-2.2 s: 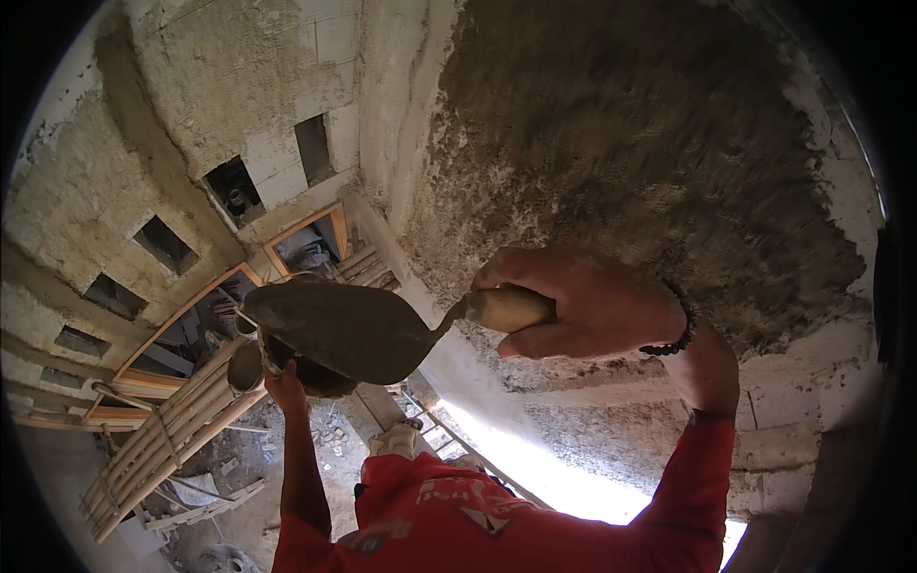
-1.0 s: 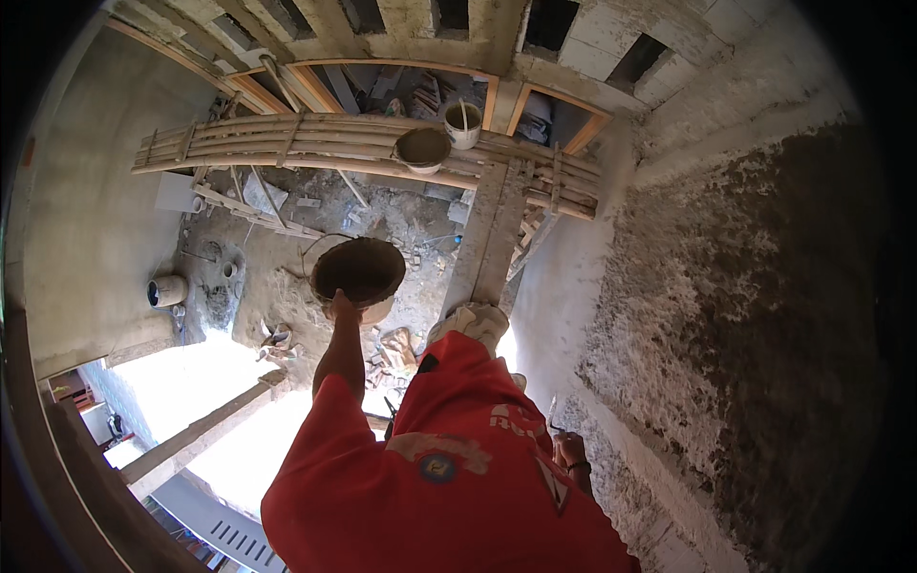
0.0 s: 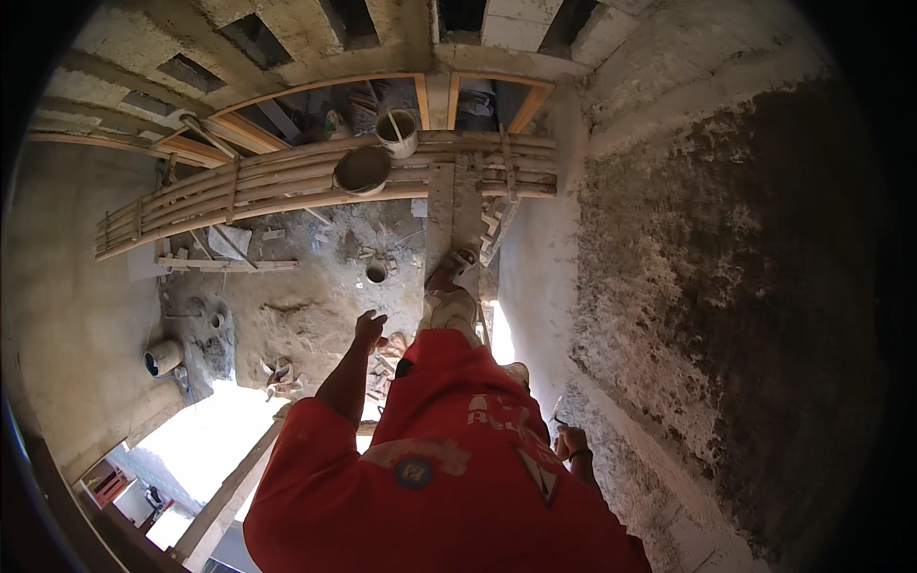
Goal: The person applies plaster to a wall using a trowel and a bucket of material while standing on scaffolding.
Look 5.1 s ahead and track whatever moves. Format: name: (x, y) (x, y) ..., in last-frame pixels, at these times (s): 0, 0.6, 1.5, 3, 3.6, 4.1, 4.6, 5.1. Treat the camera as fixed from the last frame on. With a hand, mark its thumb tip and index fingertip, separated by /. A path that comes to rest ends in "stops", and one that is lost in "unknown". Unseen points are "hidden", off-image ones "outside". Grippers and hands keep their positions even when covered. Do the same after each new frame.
pointed trowel with wooden handle: (556, 413) (546, 339) (538, 353) (530, 356) (527, 370) (506, 265) (475, 212) (474, 217)
dark mortar bucket: (362, 170) (362, 170) (362, 170) (405, 199) (452, 213) (449, 210) (458, 205) (466, 208)
left hand: (386, 314)/(376, 308) (396, 255)/(387, 251) (382, 215)/(365, 218) (390, 181)/(393, 189) (449, 202)/(449, 207) (454, 210)/(453, 214) (455, 204)/(457, 209) (447, 186)/(439, 178)
right hand: (558, 425)/(559, 433) (550, 363)/(552, 365) (549, 368)/(549, 374) (535, 375)/(534, 383) (524, 389)/(523, 393) (509, 294)/(511, 283) (478, 220)/(480, 218) (478, 234)/(475, 223)

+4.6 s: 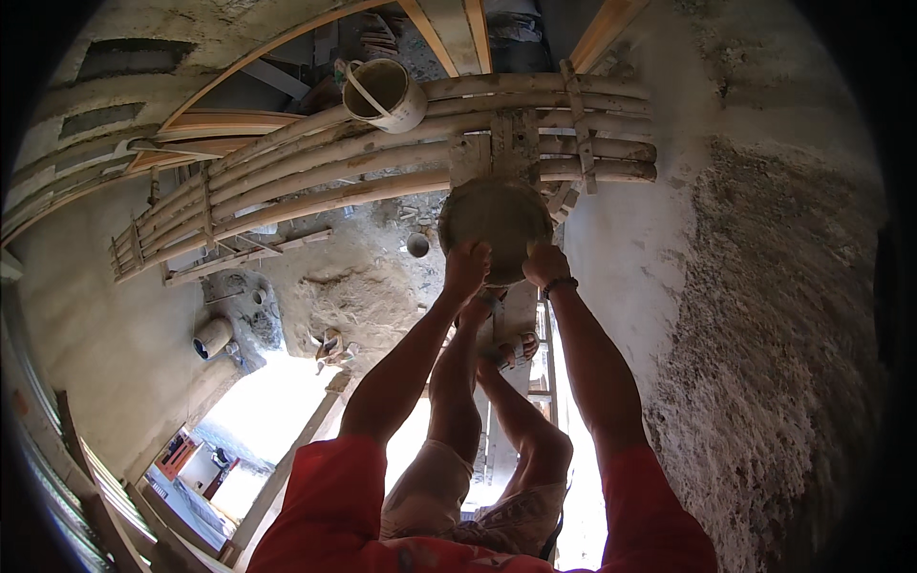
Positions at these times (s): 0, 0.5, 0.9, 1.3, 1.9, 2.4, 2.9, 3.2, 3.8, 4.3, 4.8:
pointed trowel with wooden handle: (524, 244) (523, 248) (526, 232) (512, 259) (556, 246) (504, 250) (513, 258) (560, 271) hidden hidden (555, 257)
left hand: (485, 244)/(490, 250) (473, 194)/(459, 177) (475, 194)/(470, 193) (476, 195)/(464, 186) (526, 342)/(509, 323) (567, 381)/(556, 363) (567, 388)/(556, 373) (547, 369)/(544, 356) (549, 356)/(541, 322) (523, 377)/(522, 348) (554, 405)/(548, 384)
right hand: (529, 260)/(533, 253) (531, 280)/(526, 259) (540, 257)/(536, 238) (517, 282)/(517, 271) (576, 281)/(575, 269) (513, 273)/(513, 263) (535, 288)/(537, 273) (592, 337)/(598, 318) unknown

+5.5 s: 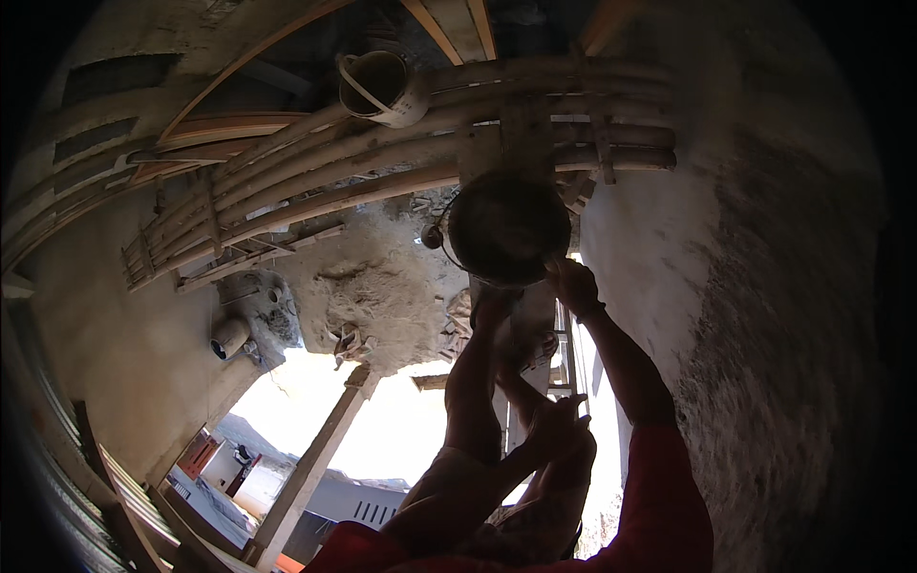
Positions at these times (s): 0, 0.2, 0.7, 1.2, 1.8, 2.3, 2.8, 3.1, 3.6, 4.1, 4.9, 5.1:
pointed trowel with wooden handle: (537, 255) (534, 252) hidden hidden hidden hidden hidden hidden (637, 401) (532, 247) (534, 251) (579, 294)
left hand: (582, 418)/(578, 397) (567, 412)/(564, 388) (601, 430)/(601, 400) (597, 437)/(591, 399) (548, 407)/(541, 376) (553, 399)/(548, 370) (543, 374)/(536, 355) (514, 422)/(510, 394) (557, 432)/(548, 415) (578, 419)/(573, 397) (568, 410)/(564, 391) (570, 453)/(566, 422)
right hand: (544, 278)/(547, 256) (564, 303)/(568, 285) unknown

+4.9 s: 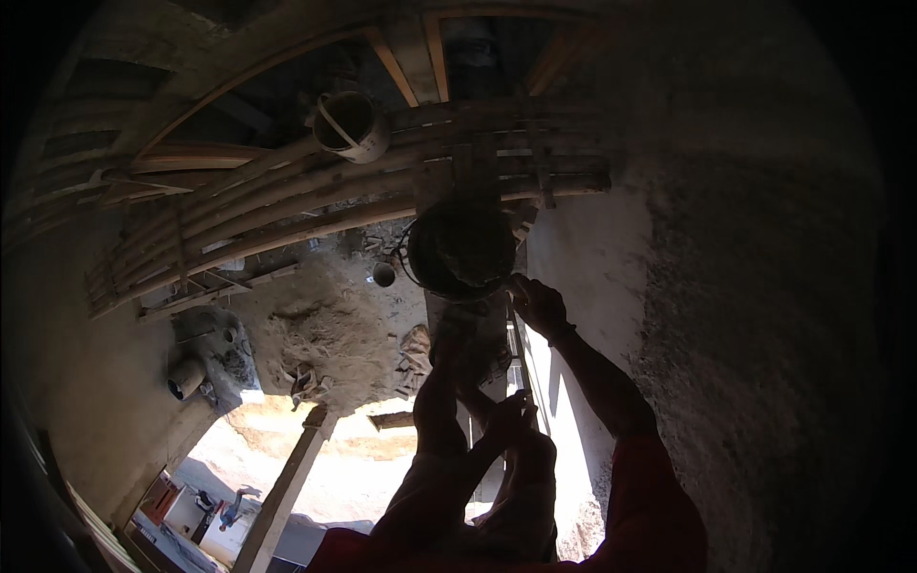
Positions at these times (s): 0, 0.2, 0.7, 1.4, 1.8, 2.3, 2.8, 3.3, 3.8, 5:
pointed trowel with wooden handle: (484, 266) (522, 286) hidden hidden hidden hidden hidden hidden (544, 349) (460, 256)
left hand: (528, 408)/(522, 393) (533, 431)/(525, 404) (563, 413)/(554, 386) (461, 387)/(453, 366) (374, 400)/(367, 393) outside outside outside (462, 401)/(458, 380) (437, 290)/(435, 279)
right hand: (508, 300)/(508, 278) (573, 345)/(577, 310) unknown

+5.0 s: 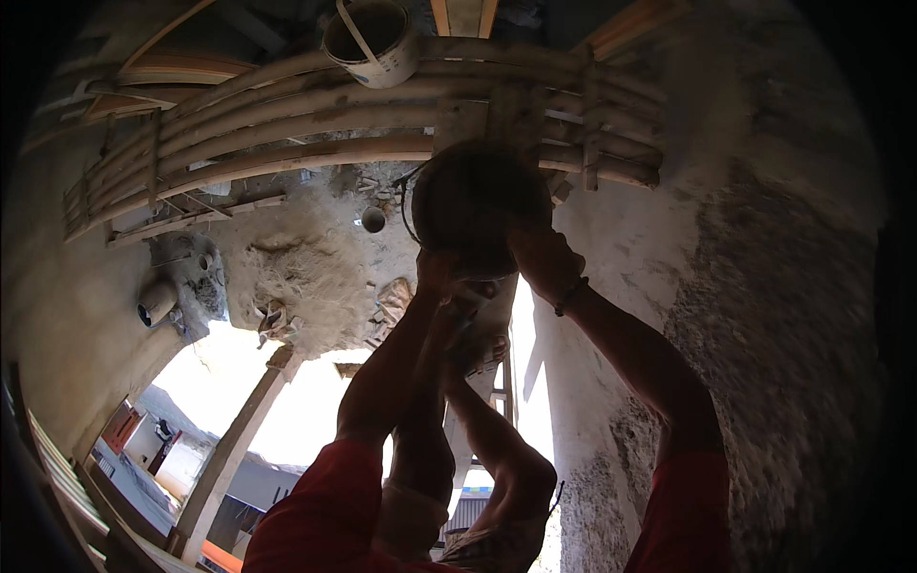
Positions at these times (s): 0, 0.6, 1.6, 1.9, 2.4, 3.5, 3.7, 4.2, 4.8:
pointed trowel with wooden handle: (502, 218) (563, 349) hidden hidden hidden hidden hidden hidden hidden
dark mortar bucket: (480, 208) (529, 325) hidden outside hidden hidden hidden hidden hidden
left hand: (457, 251)/(456, 237) (453, 346)/(455, 314) outside outside unknown
right hand: (531, 249)/(528, 238) (587, 377)/(593, 360) unknown

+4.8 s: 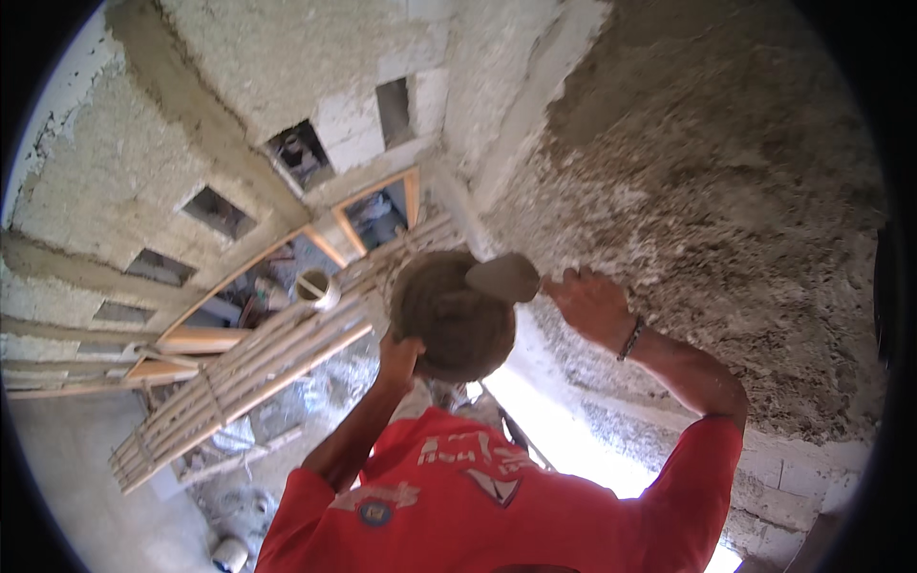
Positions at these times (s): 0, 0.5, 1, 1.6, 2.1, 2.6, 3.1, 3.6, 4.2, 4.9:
pointed trowel with wooden handle: (513, 279) (494, 323) (545, 227) hidden (552, 288) (515, 325) (503, 286) (701, 165) (515, 309) (522, 274)
dark mortar bucket: (451, 317) (477, 300) (461, 309) (437, 328) (469, 319) (501, 303) (471, 301) (438, 320) (485, 302) (472, 305)
left hand: (421, 345)/(419, 329) (439, 328)/(439, 308) (423, 338)/(421, 313) (406, 356)/(403, 334) (432, 342)/(434, 319) (462, 329)/(466, 304) (434, 326)/(436, 304) (405, 346)/(404, 323) (445, 325)/(446, 301) (431, 327)/(434, 298)
right hand: (563, 298)/(553, 286) (535, 345)/(529, 326) (606, 273)/(606, 246) unknown

